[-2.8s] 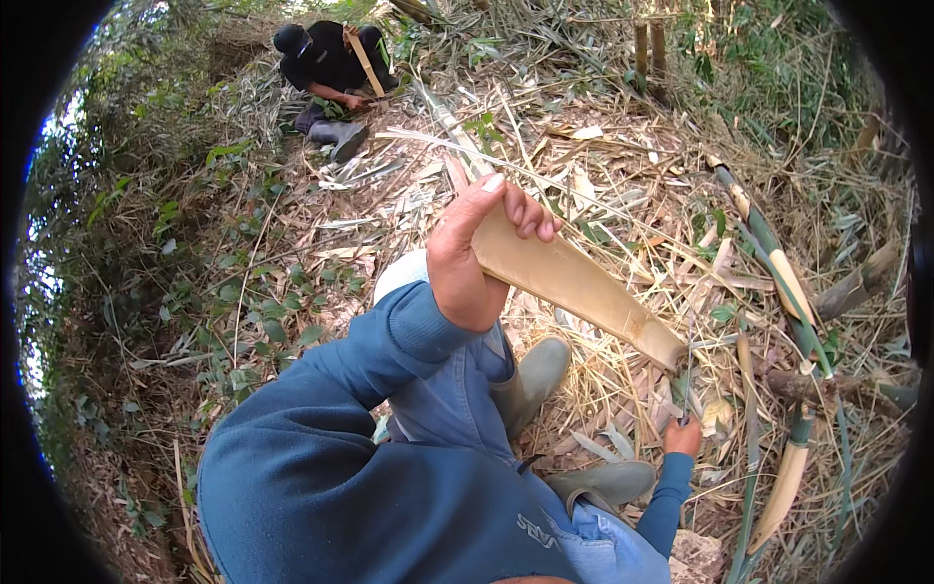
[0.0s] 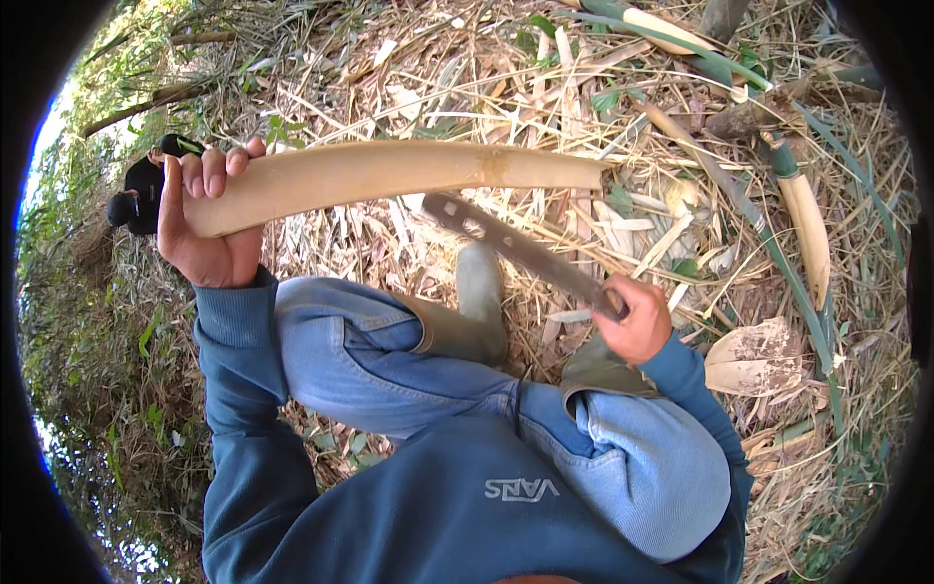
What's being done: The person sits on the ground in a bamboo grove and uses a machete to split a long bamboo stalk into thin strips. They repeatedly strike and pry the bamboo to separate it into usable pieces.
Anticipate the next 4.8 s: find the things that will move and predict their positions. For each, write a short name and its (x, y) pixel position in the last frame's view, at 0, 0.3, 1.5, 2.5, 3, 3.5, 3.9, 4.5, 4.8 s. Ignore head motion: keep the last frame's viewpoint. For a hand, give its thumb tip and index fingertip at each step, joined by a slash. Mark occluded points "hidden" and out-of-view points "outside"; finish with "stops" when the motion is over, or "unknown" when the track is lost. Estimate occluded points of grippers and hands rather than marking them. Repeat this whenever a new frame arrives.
long pale split bamboo slat: (416, 166) (385, 168) (480, 48) (457, 30) outside outside outside outside outside
machete with perforated blade and wooden handle: (562, 273) (570, 256) hidden (567, 25) outside outside outside outside outside
left hand: (166, 161)/(188, 191) (172, 162)/(198, 182) (455, 11)/outside unknown

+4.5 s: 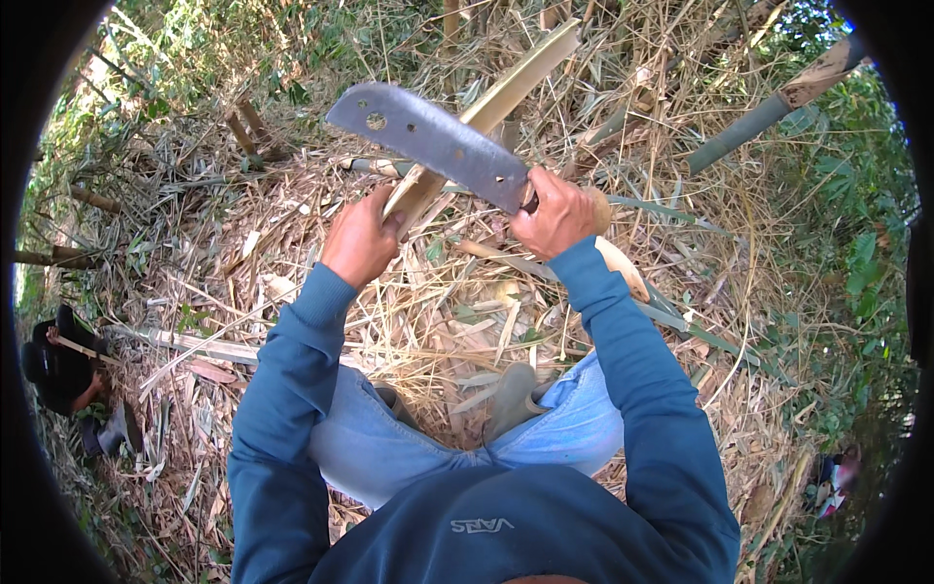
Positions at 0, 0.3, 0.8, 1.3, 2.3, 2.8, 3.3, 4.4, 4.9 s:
long pale split bamboo slat: (438, 168) (438, 161) (439, 168) (435, 172) (417, 175) (420, 174) (424, 179) (404, 177) (421, 174)
machete with perforated blade and wooden handle: (464, 156) (496, 144) (543, 108) (528, 116) (516, 117) (500, 135) (619, 103) (462, 139) (537, 77)
left hand: (394, 215)/(389, 192) (392, 220)/(387, 201) (388, 227)/(384, 211) (376, 237)/(371, 226) (363, 241)/(369, 206) (359, 248)/(364, 218) (372, 242)/(368, 218) (399, 211)/(396, 206) (403, 225)/(401, 220)
right hand: (518, 200)/(529, 190) (530, 195)/(544, 191) (556, 158)/(572, 165) (574, 148)/(587, 152) (539, 167)/(558, 169) (555, 159)/(570, 156) (603, 136)/(610, 144) (518, 148)/(545, 151) (565, 118)/(582, 124)

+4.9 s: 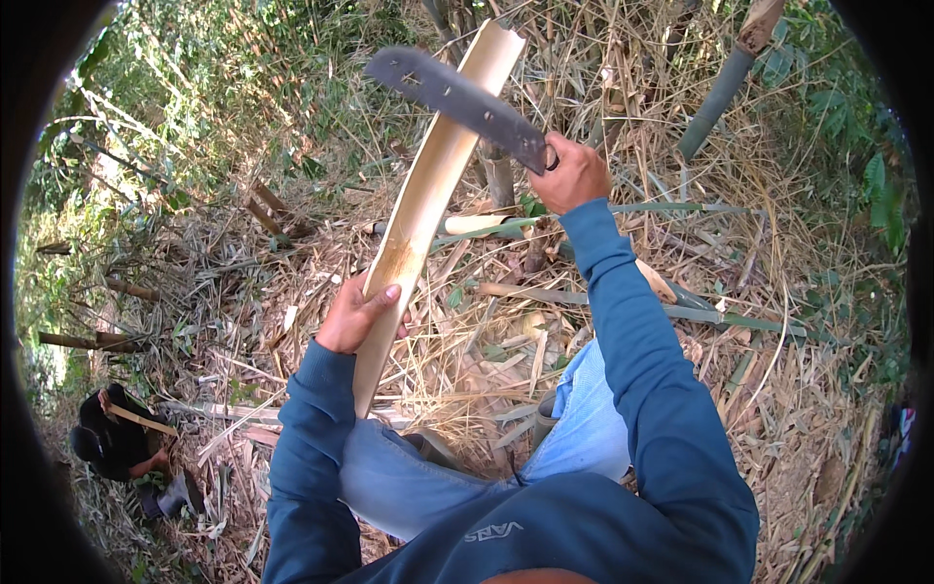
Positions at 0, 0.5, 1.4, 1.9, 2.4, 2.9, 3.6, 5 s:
long pale split bamboo slat: (409, 237) (424, 234) (417, 226) (423, 235) (420, 233) (421, 249) (422, 250) (386, 233)
machete with perforated blade and wooden handle: (492, 120) (533, 95) (484, 130) (519, 108) (569, 111) (492, 126) (505, 115) (394, 232)
left hand: (400, 285)/(402, 280) (408, 292)/(412, 293) (405, 290)/(407, 289) (407, 296)/(410, 297) (405, 280)/(408, 275) (405, 291)/(405, 284) (404, 297)/(406, 288) (390, 253)/(392, 247)
right hand: (527, 151)/(546, 151) (552, 142)/(563, 140) (535, 154)/(551, 150) (549, 142)/(566, 144) (563, 142)/(569, 154) (517, 158)/(539, 162) (534, 145)/(554, 152) (442, 229)/(465, 217)

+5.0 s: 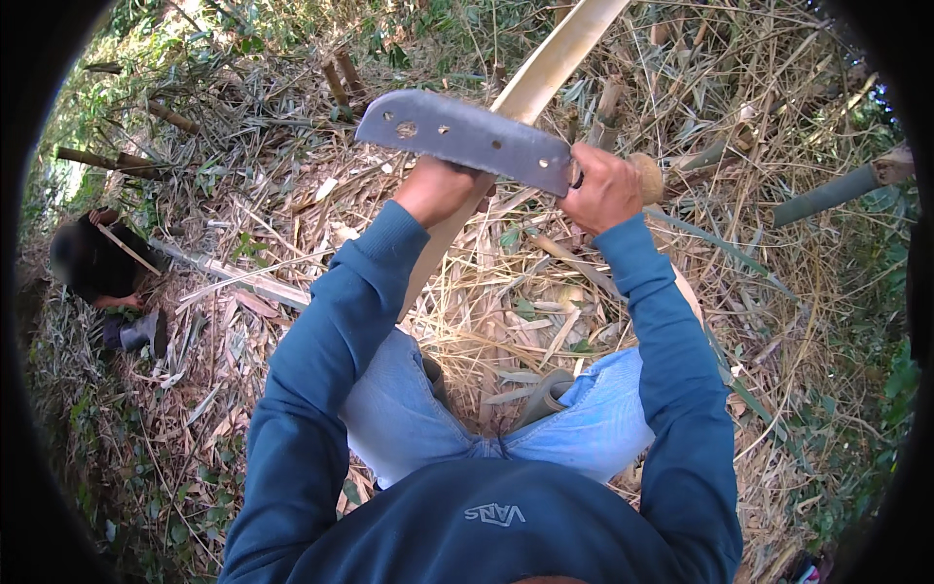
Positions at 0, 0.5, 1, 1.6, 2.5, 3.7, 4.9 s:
long pale split bamboo slat: (492, 143) (490, 155) (514, 166) (531, 184) (481, 157) (456, 156) (407, 118)
machete with perforated blade and wooden handle: (502, 146) (543, 104) (633, 89) (718, 118) (545, 124) (686, 103) (558, 112)
left hand: (487, 166)/(489, 160) (481, 172)/(482, 166) (490, 188)/(490, 178) (501, 209)/(506, 194) (454, 184)/(453, 167) (446, 183)/(449, 172) (412, 149)/(412, 132)
right hand: (555, 168)/(582, 167) (574, 143)/(600, 147) (630, 132)/(645, 138) (703, 146)/(707, 151) (598, 149)/(615, 148) (672, 143)/(676, 152) (582, 159)/(597, 158)

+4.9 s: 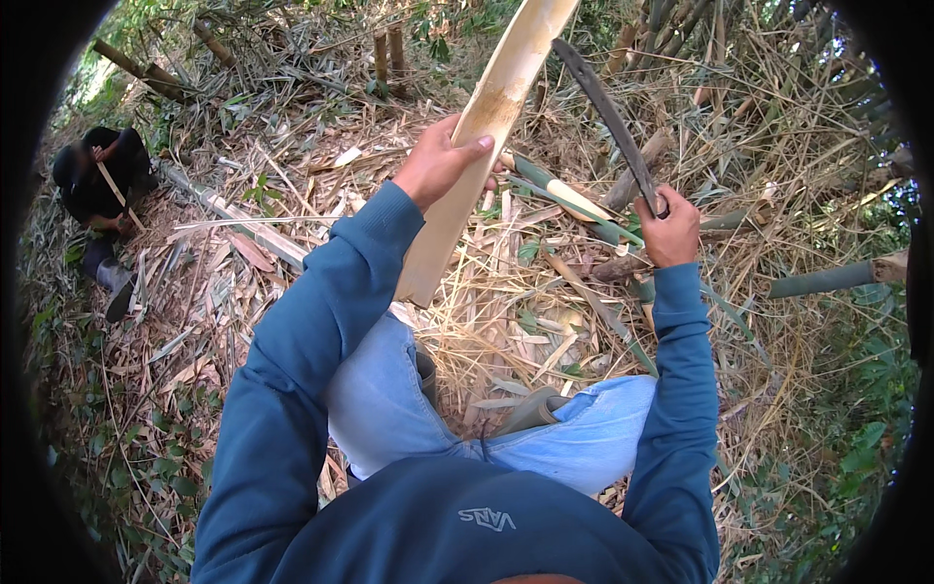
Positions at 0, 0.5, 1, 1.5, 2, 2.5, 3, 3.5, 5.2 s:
long pale split bamboo slat: (493, 109) (513, 126) (540, 140) (557, 159) (571, 177) (583, 195) (524, 139) (523, 134) (524, 160)
machete with perforated blade and wooden handle: (628, 149) (582, 161) (620, 129) (630, 139) (713, 133) (754, 161) (710, 182) (653, 173) (742, 187)
left hand: (493, 141)/(490, 125) (506, 153)/(507, 137) (526, 183)/(521, 165) (534, 201)/(528, 186) (538, 224)/(533, 211) (543, 242)/(540, 229) (505, 177)/(501, 156) (488, 172)/(487, 151) (495, 192)/(493, 171)
right hand: (638, 198)/(649, 200) (612, 195)/(633, 195) (635, 174)/(659, 191) (659, 169)/(681, 190) (706, 183)/(717, 193) (736, 195)/(738, 205) (707, 226)/(716, 231) (675, 218)/(693, 222) (715, 218)/(709, 229)

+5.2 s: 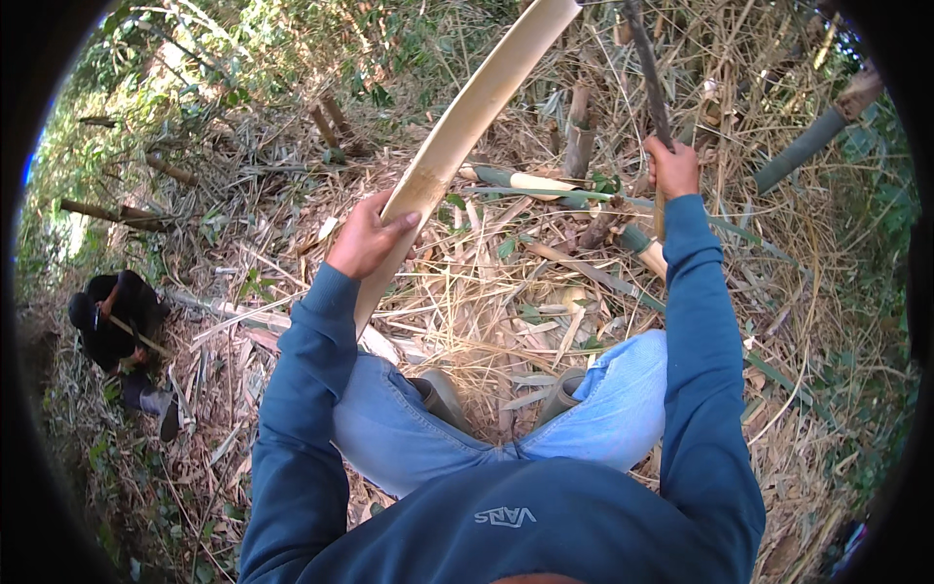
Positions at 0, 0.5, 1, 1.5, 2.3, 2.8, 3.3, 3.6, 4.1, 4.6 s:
long pale split bamboo slat: (429, 175) (366, 156) (345, 162) (336, 189) (333, 158) (340, 151) (355, 151) (362, 154) (361, 149) (375, 150)
machete with perforated blade and wooden handle: (654, 95) (590, 88) (489, 151) (470, 191) (466, 190) (467, 182) (467, 168) stops
left hand: (413, 214)/(410, 197) (376, 183)/(381, 173) (362, 180)/(367, 166) (330, 176)/(335, 159) (347, 165)/(355, 157) (350, 165)/(364, 168) (369, 167)/(371, 161) (335, 158)/(378, 157) (332, 157)/(379, 152) (361, 156)/(385, 154)
right hand: (642, 137)/(644, 151) (587, 139)/(592, 161) (498, 198)/(499, 218) (472, 221)/(476, 237) (468, 218)/(474, 232) (468, 211)/(473, 225) (466, 198)/(471, 214) stops

